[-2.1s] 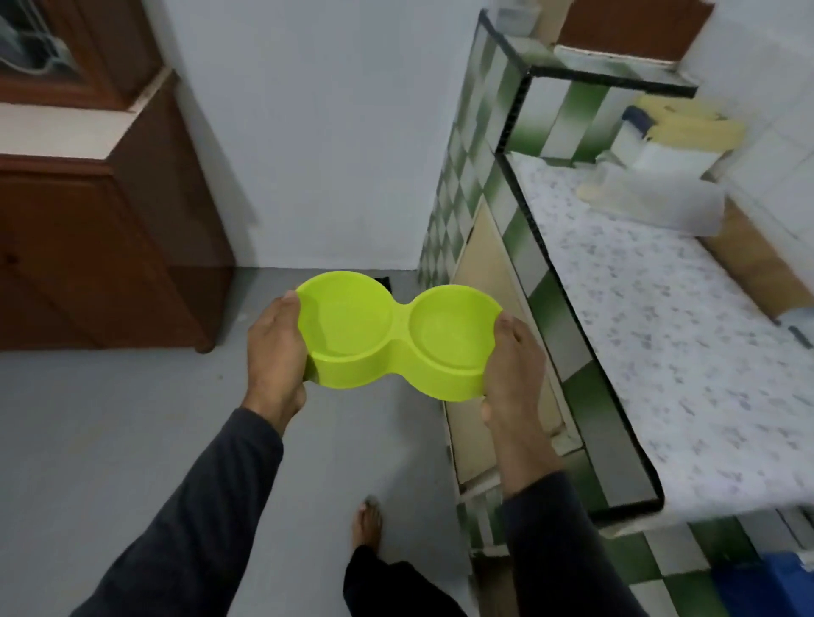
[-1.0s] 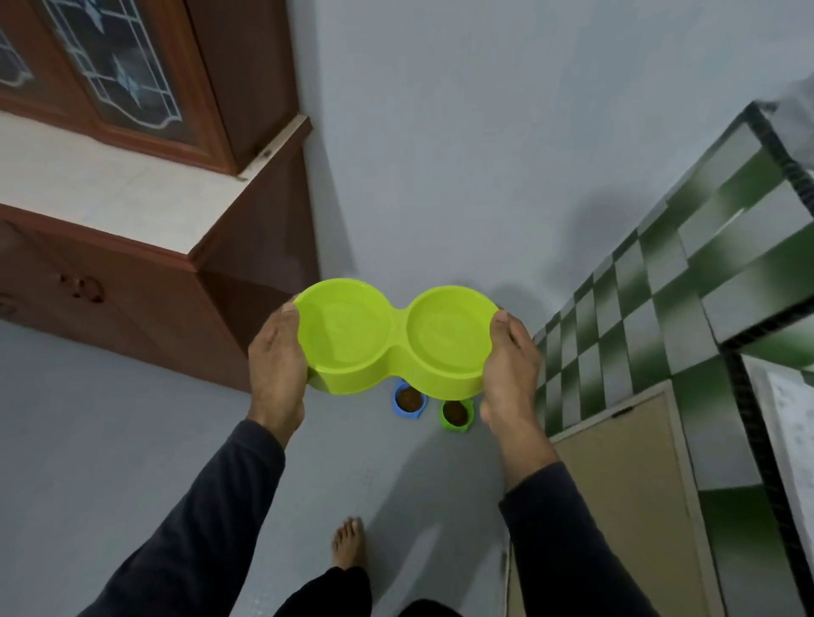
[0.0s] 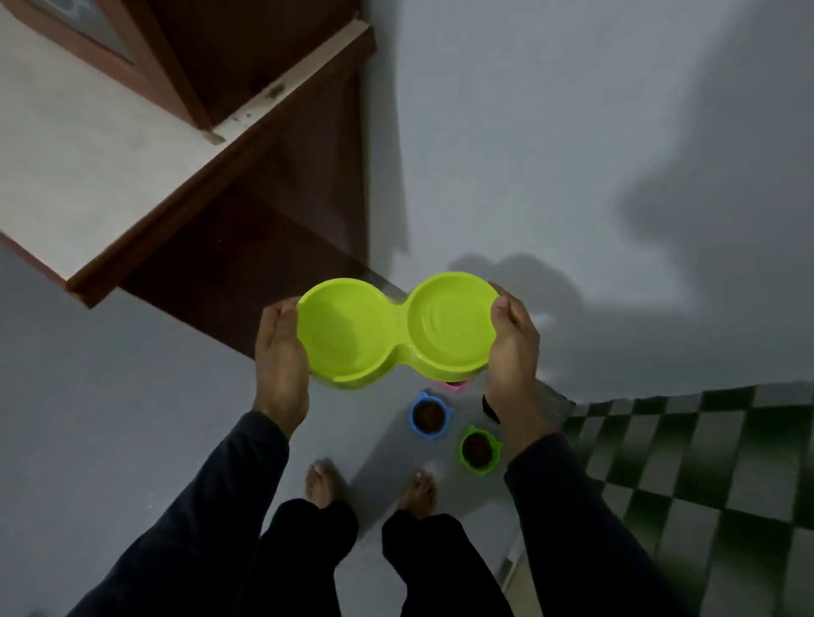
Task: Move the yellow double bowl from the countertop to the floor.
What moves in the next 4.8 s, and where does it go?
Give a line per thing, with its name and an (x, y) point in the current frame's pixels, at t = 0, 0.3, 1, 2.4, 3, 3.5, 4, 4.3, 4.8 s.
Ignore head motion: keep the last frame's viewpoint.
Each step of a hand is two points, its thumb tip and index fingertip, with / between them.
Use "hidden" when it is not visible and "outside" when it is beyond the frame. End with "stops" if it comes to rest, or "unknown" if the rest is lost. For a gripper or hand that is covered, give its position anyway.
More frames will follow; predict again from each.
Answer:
yellow-green double pet bowl: (399, 328) (400, 297) (391, 341) (379, 348) (379, 352) (379, 351) (380, 351) (390, 351) (390, 351)
left hand: (297, 304)/(311, 303) (320, 305)/(330, 300) (340, 337)/(350, 336) (344, 361)/(345, 359) (348, 372)/(349, 371) (349, 376)/(349, 374) (351, 370)/(343, 373) (359, 374)/(346, 370) (382, 375)/(372, 364)
right hand: (500, 301)/(489, 287) (471, 290)/(462, 282) (429, 319)/(424, 316) (405, 331)/(405, 324) (401, 333)/(400, 326) (401, 336)/(400, 324) (399, 339)/(408, 327) (405, 356)/(411, 348) (431, 370)/(438, 369)

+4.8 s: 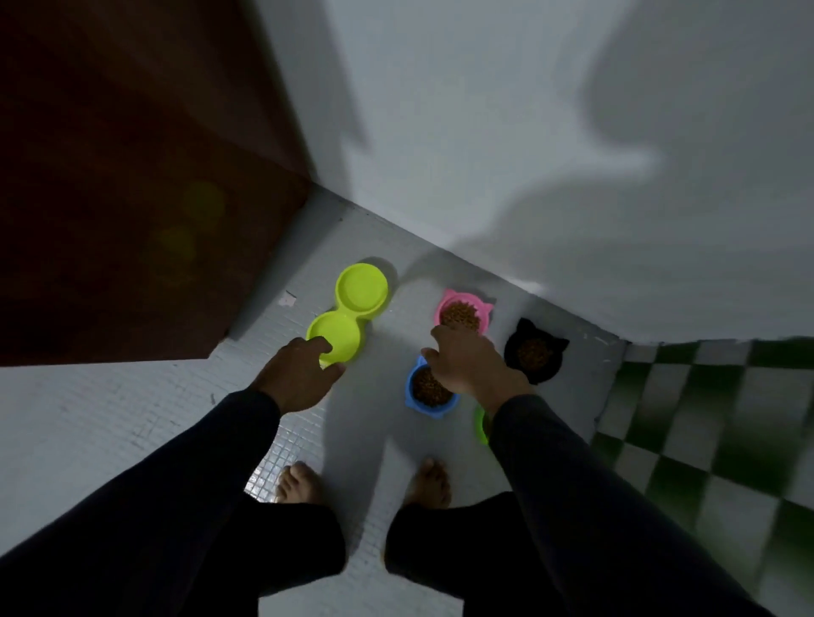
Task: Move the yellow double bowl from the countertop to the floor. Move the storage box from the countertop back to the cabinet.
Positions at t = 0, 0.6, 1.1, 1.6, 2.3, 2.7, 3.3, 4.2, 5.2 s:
left hand: (342, 365)/(326, 346) (360, 501)/(329, 408) unknown
right hand: (424, 346)/(437, 338) (714, 538)/(716, 526) unknown

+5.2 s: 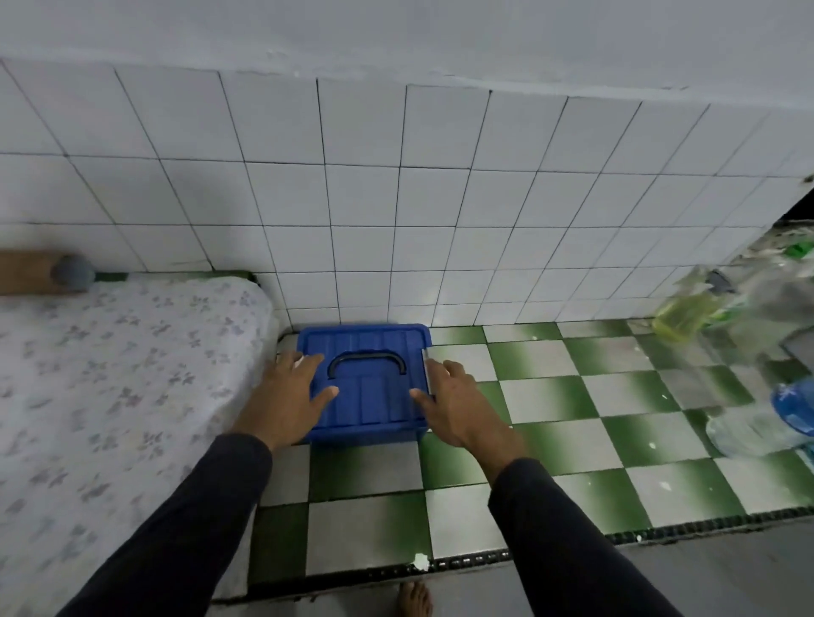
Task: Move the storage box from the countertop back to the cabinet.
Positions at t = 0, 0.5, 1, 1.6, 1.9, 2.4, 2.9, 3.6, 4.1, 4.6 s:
blue storage box with handle: (366, 380) (367, 378) (367, 379) (367, 377) (367, 381) (365, 396) (392, 448) (422, 589) outside outside
left hand: (333, 386)/(317, 353) (330, 382)/(308, 356) (330, 376)/(310, 350) (330, 367)/(306, 342) (326, 373)/(305, 347) (321, 389)/(300, 360) (343, 445)/(314, 411) (357, 599)/(323, 546) outside outside
right hand: (413, 388)/(430, 359) (407, 375)/(424, 343) (403, 368)/(419, 336) (403, 364)/(419, 333) (403, 368)/(419, 338) (407, 384)/(425, 352) (440, 436)/(455, 396) (482, 575)/(495, 515) outside outside

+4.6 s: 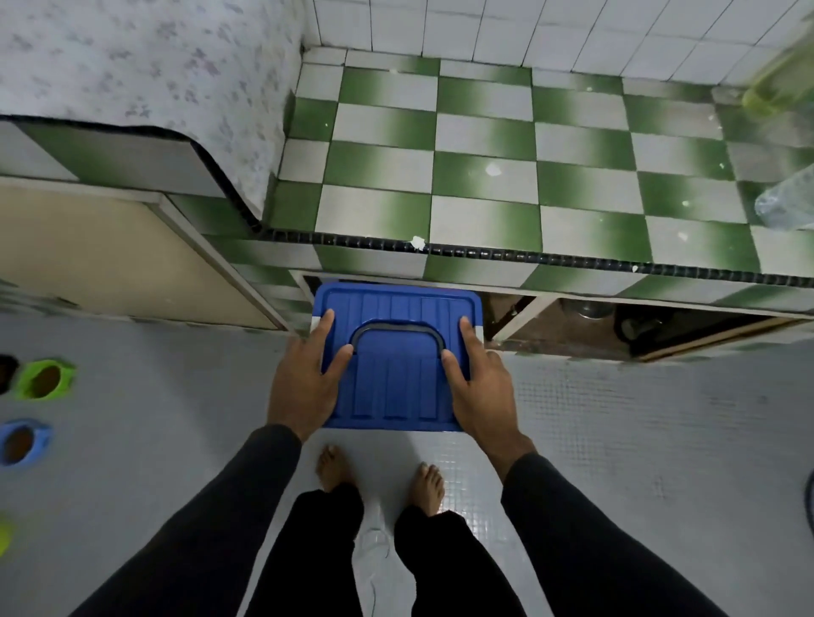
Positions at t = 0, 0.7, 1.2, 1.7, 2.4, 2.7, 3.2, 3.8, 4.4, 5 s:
blue storage box with handle: (396, 356) (375, 354) (382, 355) (382, 336) (384, 309) stops
left hand: (345, 346)/(322, 308) (352, 359)/(339, 334) (364, 346)/(353, 327) (367, 322)/(356, 304) (369, 291)/(357, 276) (369, 287)/(358, 274) (372, 289)/(359, 274) (376, 315)/(366, 300) (367, 358)/(362, 341) (341, 387)/(327, 368)
right hand: (448, 349)/(471, 314) (416, 362)/(430, 340) (413, 349)/(424, 332) (412, 325)/(424, 309) (411, 292)/(425, 280) (410, 289)/(424, 278) (411, 289)/(424, 276) (405, 309)/(415, 294) (413, 364)/(421, 344) (418, 410)/(433, 393)

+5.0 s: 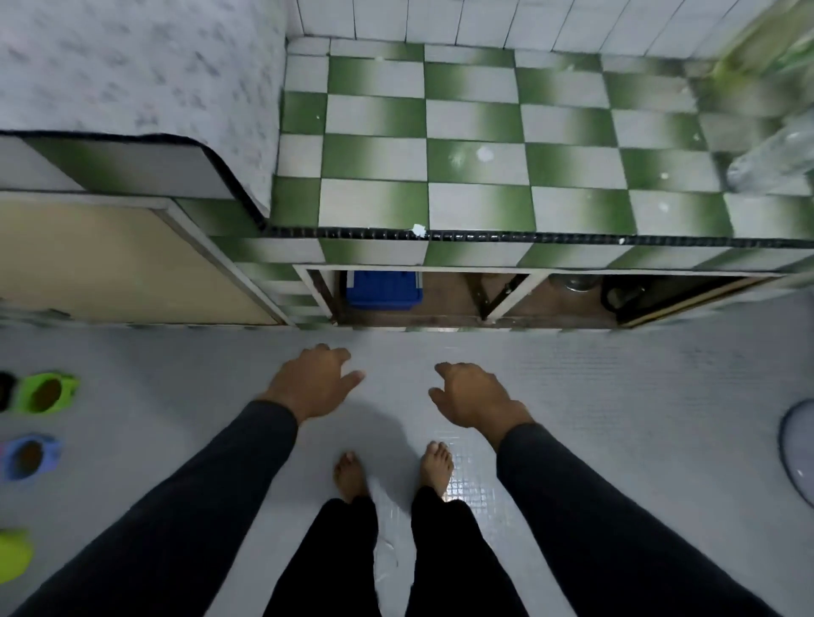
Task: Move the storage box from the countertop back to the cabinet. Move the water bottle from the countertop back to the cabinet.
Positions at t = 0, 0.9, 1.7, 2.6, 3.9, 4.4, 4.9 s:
clear water bottle with blue label: (775, 158) (775, 158) (775, 158) (775, 158) (792, 141) (796, 137) outside
left hand: (361, 371)/(344, 356) (456, 215)/(444, 179) (803, 187)/(779, 147) outside outside outside outside
right hand: (434, 387)/(445, 371) (579, 258)/(608, 223) outside outside outside outside outside

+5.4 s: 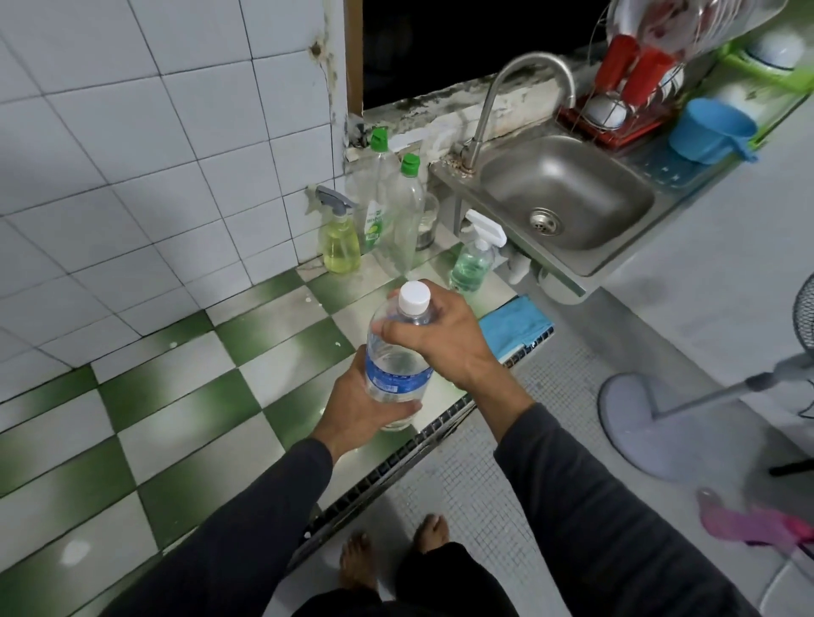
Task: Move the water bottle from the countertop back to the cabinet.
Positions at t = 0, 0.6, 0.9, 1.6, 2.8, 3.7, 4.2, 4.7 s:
clear water bottle with blue label: (399, 357) (392, 495) outside outside outside outside (235, 584) (229, 556)
left hand: (421, 406)/(396, 352) (440, 543)/(385, 467) outside/(356, 592) outside outside outside/(249, 616) (264, 592)/(235, 570) (256, 565)/(230, 546)
right hand: (376, 326)/(397, 309) (362, 511)/(377, 467) outside outside outside outside (206, 612)/(213, 588) (202, 581)/(208, 563)

